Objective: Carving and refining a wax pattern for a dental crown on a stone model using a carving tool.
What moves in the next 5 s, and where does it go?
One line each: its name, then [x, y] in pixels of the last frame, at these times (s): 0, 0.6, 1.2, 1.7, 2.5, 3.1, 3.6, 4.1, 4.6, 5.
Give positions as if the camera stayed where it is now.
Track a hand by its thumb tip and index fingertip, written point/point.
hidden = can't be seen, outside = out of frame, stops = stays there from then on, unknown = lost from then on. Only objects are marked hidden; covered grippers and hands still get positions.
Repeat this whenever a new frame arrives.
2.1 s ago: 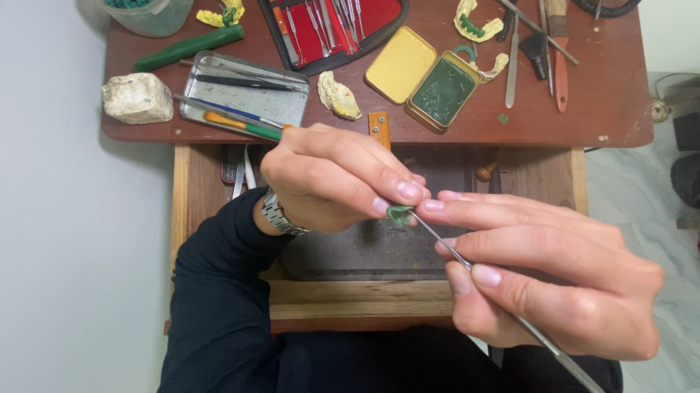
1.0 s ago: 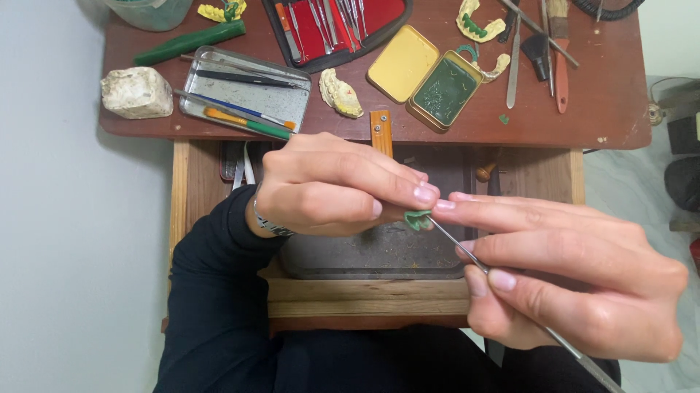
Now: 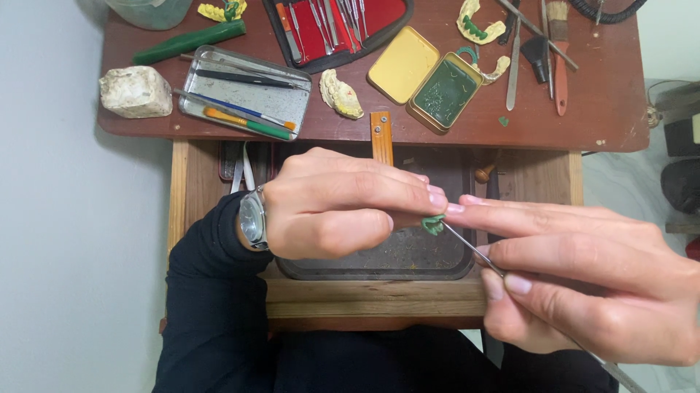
small green wax crown pattern: [433, 224] [435, 225] [435, 226] [435, 229] [440, 234] [438, 239] [437, 238] [424, 242] [428, 237] [430, 236]
thin steel wax carving tool: [542, 311] [545, 308] [547, 311] [546, 312] [549, 314] [546, 314] [557, 314] [551, 326] [539, 318] [539, 318]
left hand: [394, 212]/[393, 220] [394, 216]/[412, 215] [398, 217]/[395, 225] [386, 222]/[418, 212] [432, 246]/[429, 246] [429, 247]/[420, 246] [424, 248]/[415, 243] [416, 224]/[409, 236] [413, 245]/[411, 240] [415, 246]/[415, 240]
right hand: [492, 273]/[520, 287] [497, 279]/[525, 290] [495, 272]/[514, 275] [501, 283]/[537, 296] [500, 296]/[528, 301] [499, 288]/[528, 299] [505, 282]/[523, 290] [491, 294]/[519, 305] [480, 275]/[508, 290] [481, 276]/[502, 284]

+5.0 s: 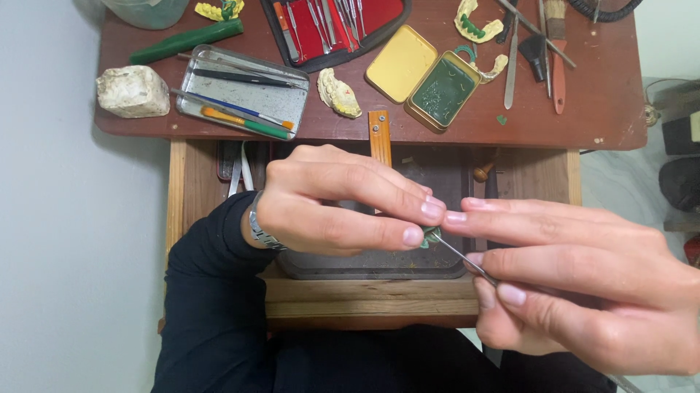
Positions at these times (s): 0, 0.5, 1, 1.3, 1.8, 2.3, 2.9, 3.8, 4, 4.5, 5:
small green wax crown pattern: [430, 236] [432, 236] [430, 238] [422, 238] [438, 201] stops
thin steel wax carving tool: [540, 318] [543, 318] [555, 325] [555, 324] [535, 304] [538, 299] [530, 309] [534, 306] stops
left hand: [415, 245]/[415, 240] [417, 245]/[419, 239] [415, 229]/[411, 233] [423, 240]/[417, 223] [426, 217]/[428, 184] [426, 220]/[415, 196] stops
right hand: [481, 276]/[503, 284] [486, 286]/[514, 296] [508, 313]/[534, 314] [499, 302]/[526, 313] [466, 271]/[512, 276] [462, 256]/[515, 263] [457, 268]/[501, 278] [464, 269]/[508, 279] [464, 261]/[509, 277] [465, 274]/[513, 276] [463, 262]/[511, 275]

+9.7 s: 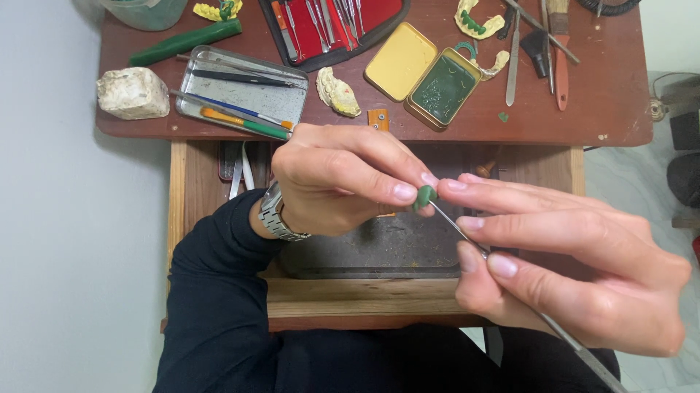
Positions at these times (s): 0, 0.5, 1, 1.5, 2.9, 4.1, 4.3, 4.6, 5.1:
small green wax crown pattern: [424, 196] [426, 191] [430, 204] [428, 202] [416, 212] [414, 228] [414, 231] [417, 228] [427, 227]
thin steel wax carving tool: [526, 297] [523, 297] [539, 301] [541, 299] [525, 306] [530, 308] [529, 308] [531, 307] [547, 301]
left hand: [415, 211]/[405, 200] [419, 209]/[408, 195] [422, 216]/[410, 197] [420, 215]/[410, 199] [414, 225]/[394, 208] [406, 222]/[378, 217] [408, 223]/[378, 222] [411, 221]/[381, 224] [409, 225]/[395, 226]
right hand: [454, 261]/[495, 268] [454, 255]/[499, 270] [476, 275]/[515, 275] [476, 265]/[504, 261] [460, 268]/[488, 264] [476, 290]/[476, 251] [478, 289]/[475, 251] [482, 282]/[478, 249] [495, 273]/[522, 276]

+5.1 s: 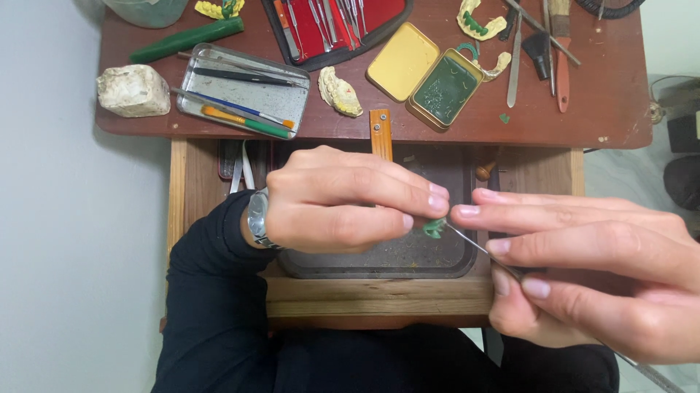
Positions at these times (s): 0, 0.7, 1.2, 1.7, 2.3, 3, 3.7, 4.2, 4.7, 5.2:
thin steel wax carving tool: [556, 305] [570, 277] [562, 282] [564, 286] [564, 289] [565, 289] stops
left hand: [415, 226]/[401, 227] [426, 214]/[424, 223] [430, 217]/[420, 203] [432, 219]/[423, 199] [431, 219]/[426, 201] [431, 224]/[424, 205] [432, 223]/[426, 204] [432, 220]/[427, 206] [432, 221]/[427, 208] [429, 218]/[429, 215]
right hand: [502, 275]/[530, 279] [491, 266]/[547, 270] [480, 265]/[518, 264] [494, 270]/[518, 266] [514, 275]/[495, 245] [509, 275]/[494, 243] [519, 277]/[497, 247] [510, 273]/[496, 245] [507, 274]/[499, 245] [503, 272]/[506, 251]

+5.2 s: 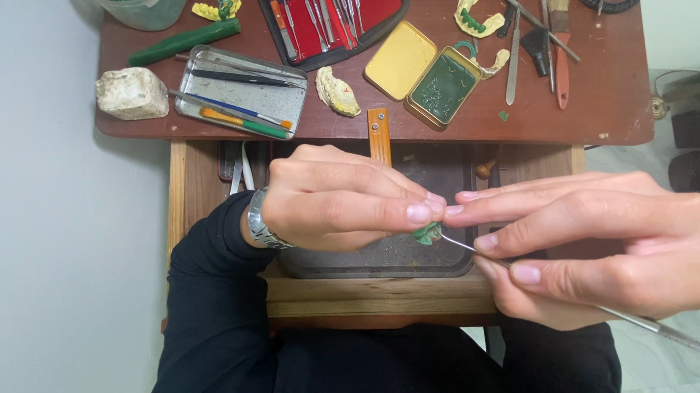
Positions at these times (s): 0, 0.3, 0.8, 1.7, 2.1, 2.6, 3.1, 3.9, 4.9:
small green wax crown pattern: [427, 233] [431, 233] [433, 232] [429, 233] [423, 227] [418, 215] [422, 191] [414, 206] [420, 204]
thin steel wax carving tool: [565, 289] [561, 295] [561, 296] [566, 303] [549, 306] [539, 301] [532, 293] [520, 302] [526, 301]
left hand: [425, 218]/[424, 215] [416, 225]/[418, 222] [410, 233]/[419, 224] [427, 242]/[419, 210] [427, 228]/[419, 210] [427, 219]/[422, 199] [424, 208]/[406, 194] [407, 205]/[390, 212] [406, 204]/[398, 212]
right hand: [500, 271]/[502, 250] [492, 272]/[493, 245] [505, 279]/[493, 250] [488, 278]/[531, 286] [474, 267]/[501, 268] [459, 263]/[504, 266] [446, 247]/[496, 259] [439, 251]/[482, 273] [448, 251]/[487, 269]

